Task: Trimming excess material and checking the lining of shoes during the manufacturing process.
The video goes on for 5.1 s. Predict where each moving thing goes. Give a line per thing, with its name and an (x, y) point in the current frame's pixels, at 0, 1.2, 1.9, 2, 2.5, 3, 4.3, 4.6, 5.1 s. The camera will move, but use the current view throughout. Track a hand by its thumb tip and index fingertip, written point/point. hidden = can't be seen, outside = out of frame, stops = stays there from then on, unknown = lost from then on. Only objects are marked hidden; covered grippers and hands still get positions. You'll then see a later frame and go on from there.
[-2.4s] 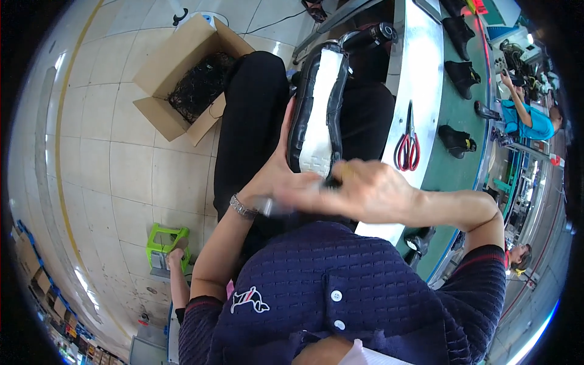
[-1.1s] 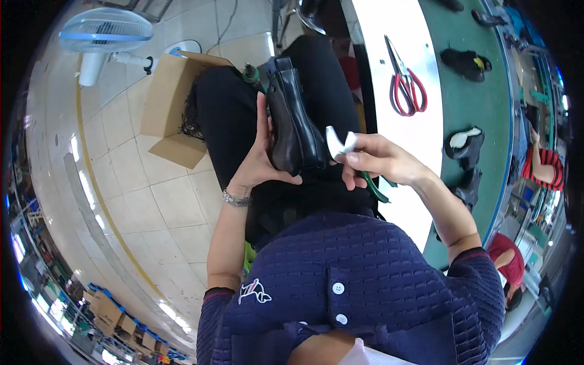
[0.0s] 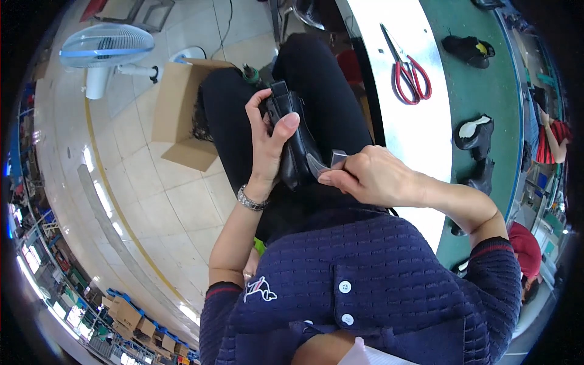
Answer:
black ankle boot with white insole: (294, 139) (460, 96) (480, 112) stops
black ankle boot with white insole: (468, 50) (468, 50) (462, 61) (458, 61) (363, 104) (252, 119) (287, 115) stops
green-handled lasting pliers: (339, 166) (411, 138) (411, 138) (411, 138) (411, 138) (413, 136) (295, 67) (290, 68) (258, 49)
left hand: (296, 115)/(269, 92) (248, 74)/(279, 58) (270, 104)/(289, 81) (264, 107)/(283, 82) (365, 165)/(345, 68) (278, 176)/(256, 132) (240, 67)/(230, 56) (232, 73)/(232, 55) (233, 85)/(233, 59)
right hand: (322, 178)/(350, 187) (478, 144)/(484, 137) (468, 54)/(469, 58) (490, 63)/(487, 67) (449, 38)/(440, 67) (409, 141)/(418, 122) (283, 76)/(283, 47) (296, 83)/(282, 47) (286, 59)/(246, 25)

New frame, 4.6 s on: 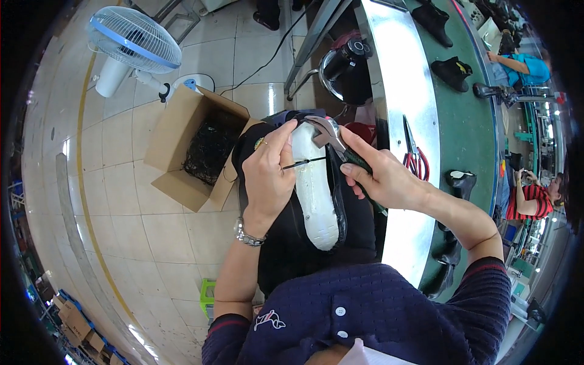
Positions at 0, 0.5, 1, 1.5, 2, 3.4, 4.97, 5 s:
black ankle boot with white insole: (316, 185) (314, 184) (314, 185) (312, 189) (305, 186) (302, 184) (336, 126) (337, 128)
green-handled lasting pliers: (345, 155) (330, 134) (328, 110) (425, 123) (427, 135) (427, 135) (390, 143) (391, 145)
red-handled scissors: (413, 153) (413, 153) (413, 153) (413, 153) (426, 174) (413, 199) stops
thin black zip tie: (306, 162) (303, 160) (301, 159) (296, 160) (292, 161) (189, 155) hidden hidden
left hand: (289, 141)/(293, 123) (282, 151)/(292, 127) (283, 140)/(287, 126) (279, 148)/(311, 114) (279, 145)/(273, 115) (175, 131)/(166, 125) (350, 151)/(352, 111) (351, 152)/(353, 113)
right hand: (346, 170)/(337, 130) (343, 146)/(321, 103) (332, 139)/(326, 87) (418, 133)/(427, 117) (405, 189)/(407, 183) (392, 205)/(403, 199) (382, 153)/(376, 120) (382, 156)/(377, 122)

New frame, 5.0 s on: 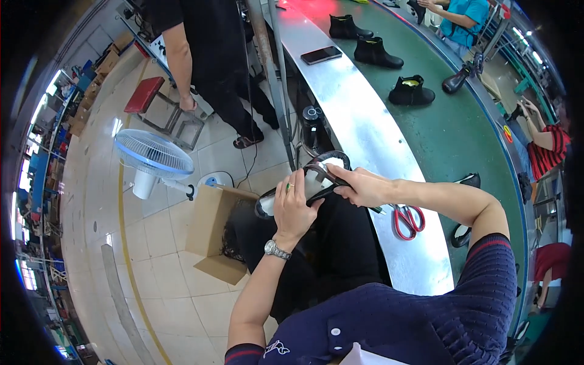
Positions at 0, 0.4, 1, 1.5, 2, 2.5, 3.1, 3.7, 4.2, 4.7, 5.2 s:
black ankle boot with white insole: (306, 184) (300, 177) (303, 178) (302, 175) (303, 176) (303, 172) (296, 178) (304, 220) (286, 232) (284, 236) (283, 236)
green-handled lasting pliers: (336, 181) (319, 133) (331, 152) (318, 161) (313, 159) (307, 179) (289, 176) (324, 197) (277, 237) (279, 249) (285, 242)
left hand: (318, 199)/(302, 170) (317, 188)/(301, 163) (316, 187)/(301, 164) (319, 185)/(301, 165) (300, 197)/(286, 171) (299, 194)/(289, 177) (288, 207)/(271, 183) (304, 245)/(255, 214) (261, 248)/(263, 255) (267, 256)/(272, 245) (266, 233)/(276, 229)
right hand: (338, 192)/(325, 168) (328, 158)/(313, 132) (331, 161)/(324, 140) (324, 169)/(309, 143) (319, 170)/(300, 141) (316, 184)/(297, 158) (298, 185)/(282, 157) (329, 205)/(322, 181) (303, 247)/(286, 227) (317, 247)/(286, 243) (308, 244)/(275, 238)

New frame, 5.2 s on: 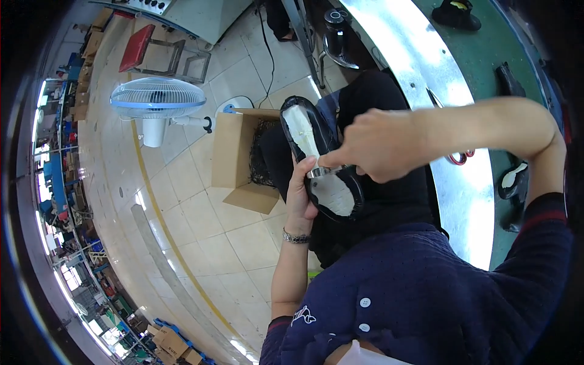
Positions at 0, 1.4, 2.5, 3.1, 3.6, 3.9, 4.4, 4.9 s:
black ankle boot with white insole: (319, 158) (317, 162) (314, 162) (311, 168) (315, 166) (314, 165) (310, 164) (328, 156)
green-handled lasting pliers: (330, 168) (314, 172) (317, 189) (325, 167) (328, 180) (314, 216) (314, 237) (318, 136)
left hand: (301, 157)/(312, 150) (323, 182)/(318, 149) (336, 182)/(306, 148) (332, 189)/(303, 146) (310, 186)/(311, 158) (354, 202)/(310, 157) (353, 206)/(299, 159) (331, 148)/(322, 130)
right hand: (357, 168)/(315, 162) (341, 171)/(301, 150) (342, 183)/(295, 174) (351, 173)/(311, 156) (353, 183)/(311, 168) (348, 201)/(297, 203) (352, 210)/(305, 225) (341, 137)/(306, 116)

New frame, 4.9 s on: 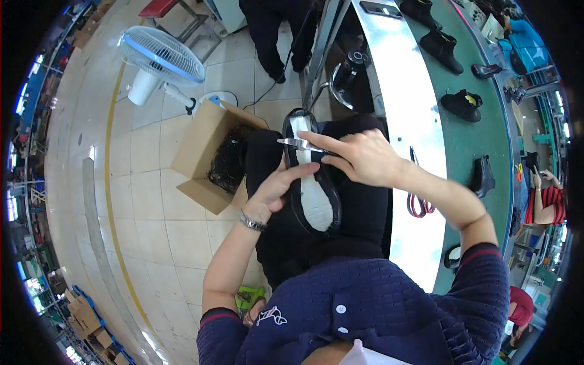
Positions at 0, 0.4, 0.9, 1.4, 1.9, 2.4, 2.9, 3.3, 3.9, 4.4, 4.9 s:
black ankle boot with white insole: (310, 172) (320, 174) (325, 193) (320, 211) (303, 187) (327, 170) (464, 162) (473, 158) stops
black ankle boot with white insole: (461, 105) (461, 105) (461, 105) (461, 105) (461, 105) (461, 105) (461, 105) (466, 110) (454, 163) (318, 176) (284, 184)
green-handled lasting pliers: (315, 149) (378, 200) (372, 228) (368, 237) (389, 173) (464, 174) (464, 174) (464, 174) (464, 174) (416, 164) (433, 172)
left hand: (314, 165)/(307, 148) (327, 228)/(297, 146) (341, 178)/(328, 167) (339, 190)/(328, 184) (311, 167)/(313, 157) (287, 102)/(361, 120) (325, 136)/(330, 127) (313, 153)/(325, 145) (391, 203)/(399, 129) (324, 227)/(298, 158) (272, 168)/(276, 164)
right hand: (328, 158)/(306, 128) (372, 215)/(370, 203) (362, 219)/(358, 240) (349, 239)/(377, 255) (376, 179)/(386, 185) (388, 230)/(386, 167) (477, 178)/(484, 175) (452, 101)/(458, 101) (487, 130)/(482, 145) (417, 166)/(427, 154) (439, 161)/(431, 157)

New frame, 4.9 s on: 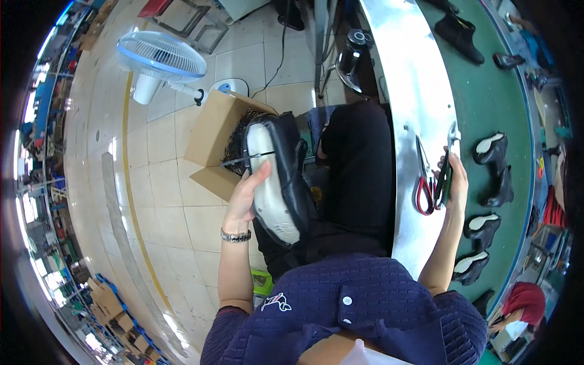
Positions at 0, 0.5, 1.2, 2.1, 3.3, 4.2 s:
black ankle boot with white insole: (277, 180) (304, 167) (307, 169) (314, 169) (311, 199) (312, 183)
green-handled lasting pliers: (447, 166) (351, 156) (348, 145) (323, 118) (347, 192) (372, 222)
left hand: (263, 165)/(273, 159) (289, 145)/(275, 121) (281, 128)/(278, 115) (284, 139)/(283, 116) (308, 212)/(294, 134) (328, 165)/(316, 150)
right hand: (452, 155)/(444, 150) (343, 173)/(333, 130) (335, 156)/(321, 116) (317, 130)/(292, 92) (334, 205)/(329, 168) (359, 206)/(356, 236)

